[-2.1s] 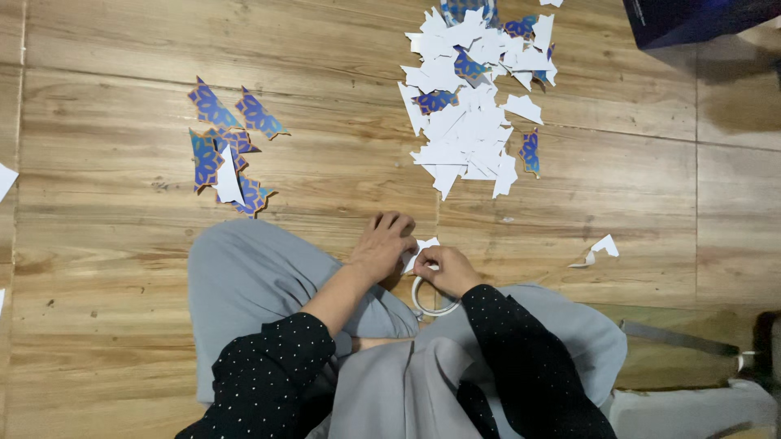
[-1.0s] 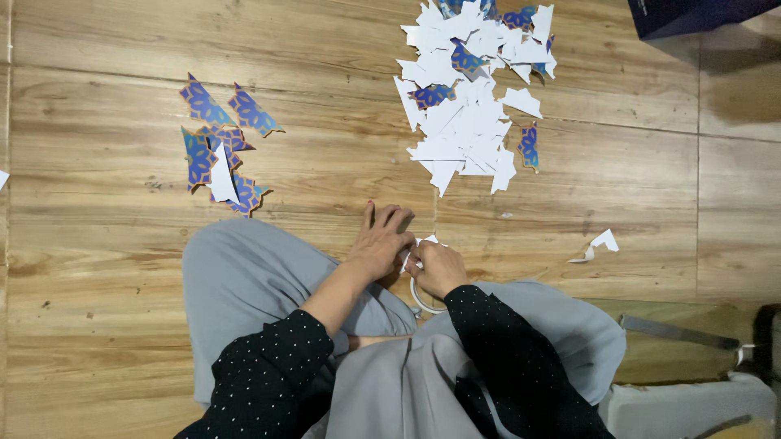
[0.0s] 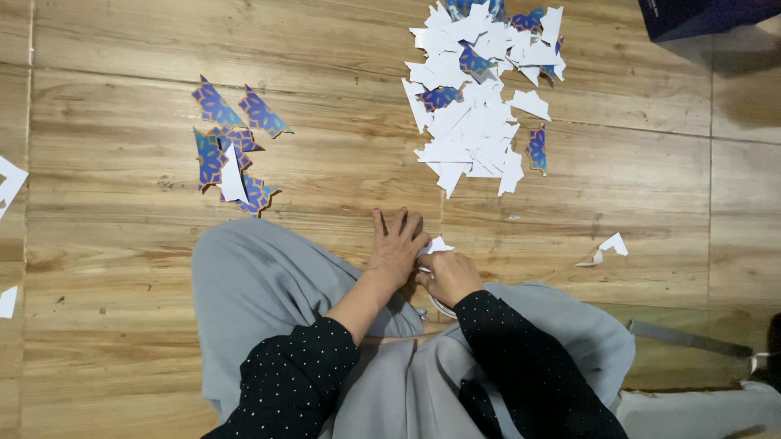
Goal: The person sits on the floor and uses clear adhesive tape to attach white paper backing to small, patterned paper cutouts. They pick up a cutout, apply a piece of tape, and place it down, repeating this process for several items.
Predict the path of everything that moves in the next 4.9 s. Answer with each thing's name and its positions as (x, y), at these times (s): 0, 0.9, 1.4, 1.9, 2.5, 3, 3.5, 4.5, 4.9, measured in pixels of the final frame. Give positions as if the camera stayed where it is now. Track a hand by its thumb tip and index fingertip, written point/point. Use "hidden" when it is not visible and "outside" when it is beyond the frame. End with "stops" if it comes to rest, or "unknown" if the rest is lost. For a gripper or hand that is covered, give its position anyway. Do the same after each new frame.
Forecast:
white tape roll: (448, 296) (478, 263) (477, 267) (478, 267) (478, 265) (466, 277) (480, 275) (507, 281) (508, 237)
left hand: (415, 259)/(423, 245) (410, 251)/(422, 243) (409, 252)/(423, 245) (407, 256)/(423, 244) (407, 254)/(422, 243) (428, 276)/(431, 257) (437, 286)/(447, 264) (415, 269)/(418, 255) (312, 182)/(306, 169)
right hand: (420, 277)/(422, 270) (454, 248)/(459, 244) (455, 249)/(461, 245) (455, 247)/(460, 243) (455, 246)/(462, 245) (450, 261)/(455, 259) (461, 261)/(466, 258) (441, 284)/(430, 255) (440, 238)/(432, 204)

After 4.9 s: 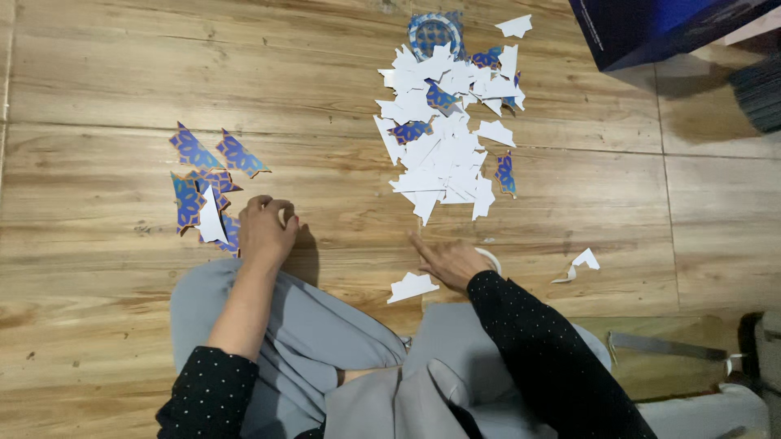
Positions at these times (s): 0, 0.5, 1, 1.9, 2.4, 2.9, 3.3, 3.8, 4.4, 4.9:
white tape roll: (483, 262) (472, 242) (469, 260) (478, 267) (455, 277) (454, 277) (440, 284) (431, 304) (420, 306) (418, 309)
white-backed paper cutout: (412, 288) (423, 213) (437, 185) hidden hidden hidden hidden hidden hidden hidden
white-backed paper cutout: (211, 217) (211, 217) (211, 217) (263, 214) (275, 203) (287, 193) (370, 226) (406, 270) stops
white-backed patterned cutout: (193, 149) (193, 149) (193, 149) (278, 150) (346, 181) stops
blue patterned cutout: (240, 155) (240, 155) (240, 155) (310, 157) (412, 180) stops
white-backed patterned cutout: (185, 202) (185, 202) (185, 202) (248, 200) (261, 200) (274, 200) (284, 200) stops
white-backed patterned cutout: (215, 182) (215, 182) (215, 182) (267, 184) (315, 190) (312, 205) stops
blue patterned cutout: (229, 235) (229, 235) (229, 235) (259, 240) (280, 245) (303, 252) stops
pile of white paper cutouts: (448, 132) (438, 125) (449, 89) stops
left hand: (291, 220)/(285, 207) (313, 211)/(306, 194) (325, 210)/(321, 192) (319, 212)/(288, 176) (293, 204)/(295, 202) (285, 190)/(273, 200) (362, 244)/(361, 231) (380, 276)/(393, 271) (387, 287)/(390, 282) (389, 289)/(382, 285)
right hand: (420, 266)/(409, 234) (425, 227)/(418, 215) (434, 236)/(424, 214) (462, 239)/(459, 222) (434, 258)/(440, 245) (437, 254)/(439, 246) (427, 255)/(428, 245) (409, 277)/(421, 274) (406, 287)/(403, 283) (400, 292)/(399, 284)

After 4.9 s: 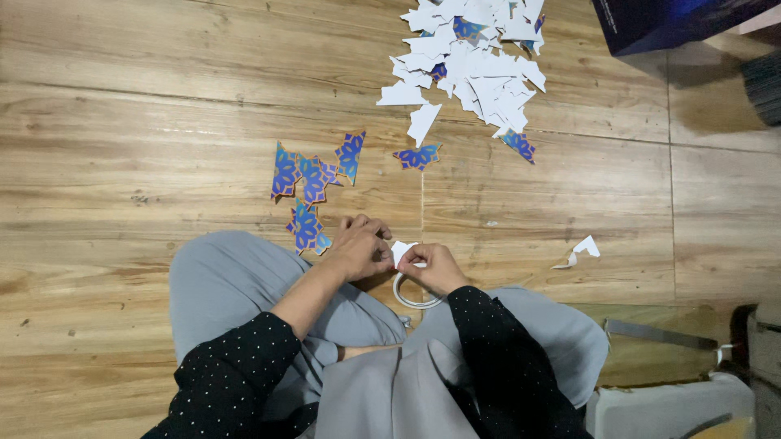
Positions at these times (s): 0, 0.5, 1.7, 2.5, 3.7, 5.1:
white tape roll: (417, 288) (414, 288) (407, 292) (411, 294) (453, 280) (479, 257)
left hand: (389, 266)/(383, 263) (380, 264)/(394, 243) (379, 272)/(392, 248) (391, 248)/(398, 238) (392, 244)/(403, 236) (415, 284)/(423, 259)
right hand: (400, 270)/(400, 263) (393, 272)/(395, 268) (387, 269)/(391, 269) (394, 274)/(401, 273) (433, 257)/(436, 254) (450, 223)/(458, 211)

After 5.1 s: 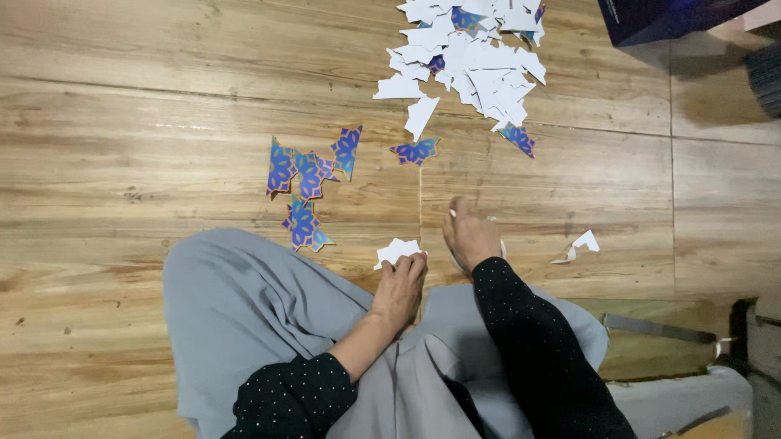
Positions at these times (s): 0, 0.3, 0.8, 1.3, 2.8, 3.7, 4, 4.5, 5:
white tape roll: (476, 254) (468, 282) (464, 212) (476, 187) (417, 233) (425, 288) (412, 293) (403, 291) (403, 290)
white-backed paper cutout: (398, 252) (406, 251) (403, 164) stops
white-backed patterned cutout: (345, 150) (345, 150) (346, 150) (347, 147) (415, 183) (390, 249) (394, 251) (388, 253) (388, 251)
white-backed patterned cutout: (279, 167) (279, 167) (279, 167) (279, 167) (254, 148) stops
left hand: (412, 280)/(420, 255) (381, 249)/(385, 228) (346, 153)/(342, 137) (340, 164)/(340, 154) (296, 167)/(221, 162) (375, 243)/(376, 230) (376, 257)/(387, 242) stops
right hand: (447, 219)/(455, 207) (405, 288)/(392, 266) (398, 218)/(396, 187) (435, 158)/(436, 134) (431, 189)/(436, 202) (410, 259)/(409, 261) (389, 270)/(389, 268) (380, 266)/(381, 264) (379, 265)/(381, 265)

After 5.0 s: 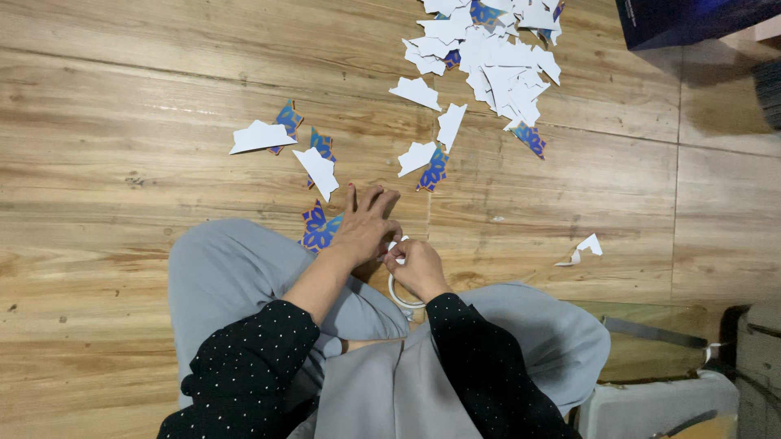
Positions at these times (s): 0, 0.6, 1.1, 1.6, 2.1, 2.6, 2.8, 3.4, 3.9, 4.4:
white tape roll: (411, 287) (408, 286) (408, 286) (407, 286) (406, 287) (431, 280) (444, 277) (453, 276) stops
white-backed patterned cutout: (398, 246) (398, 246) (397, 247) (396, 246) (401, 244) (409, 248) (412, 248) stops
left hand: (384, 251)/(396, 239) (383, 252)/(398, 237) (382, 250)/(396, 237) (380, 251)/(396, 237) (387, 244)/(396, 235) (396, 235)/(405, 228) (393, 232)/(401, 226) (389, 236)/(402, 228) (393, 233)/(403, 226) (395, 232)/(403, 227)
right hand: (389, 260)/(390, 260) (388, 259)/(388, 258) (388, 260)/(389, 259) (388, 260)/(389, 259) (390, 261)/(391, 261) (406, 261)/(413, 242) (421, 258)/(426, 256) (434, 249)/(438, 246) stops

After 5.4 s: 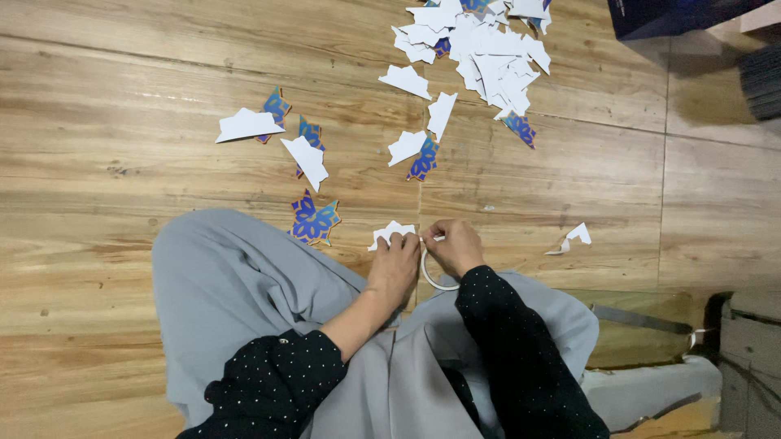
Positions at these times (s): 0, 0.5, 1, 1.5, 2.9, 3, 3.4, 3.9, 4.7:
white tape roll: (443, 267) (446, 261) (478, 268) (463, 231) (414, 262) (408, 263) (408, 267) (387, 275) (401, 255)
white-backed patterned cutout: (392, 234) (392, 234) (396, 231) (405, 187) (421, 163) stops
white-backed patterned cutout: (322, 222) (322, 222) (322, 222) (330, 209) (379, 230) (381, 234) (374, 239) (376, 233) (387, 213)
left hand: (413, 256)/(412, 243) (406, 260)/(414, 240) (401, 259)/(414, 236) (330, 231)/(318, 190) (399, 243)/(393, 239) (397, 247)/(391, 244) (362, 220)/(361, 211) (360, 239)/(366, 235) (358, 226)/(366, 214)
right hand: (428, 240)/(430, 239) (424, 240)/(429, 239) (446, 225)/(462, 225) (425, 206)/(400, 186) (413, 239)/(406, 234) (407, 242)/(402, 238) (396, 245)/(395, 241) (365, 252)/(368, 248) (388, 225)/(390, 222)

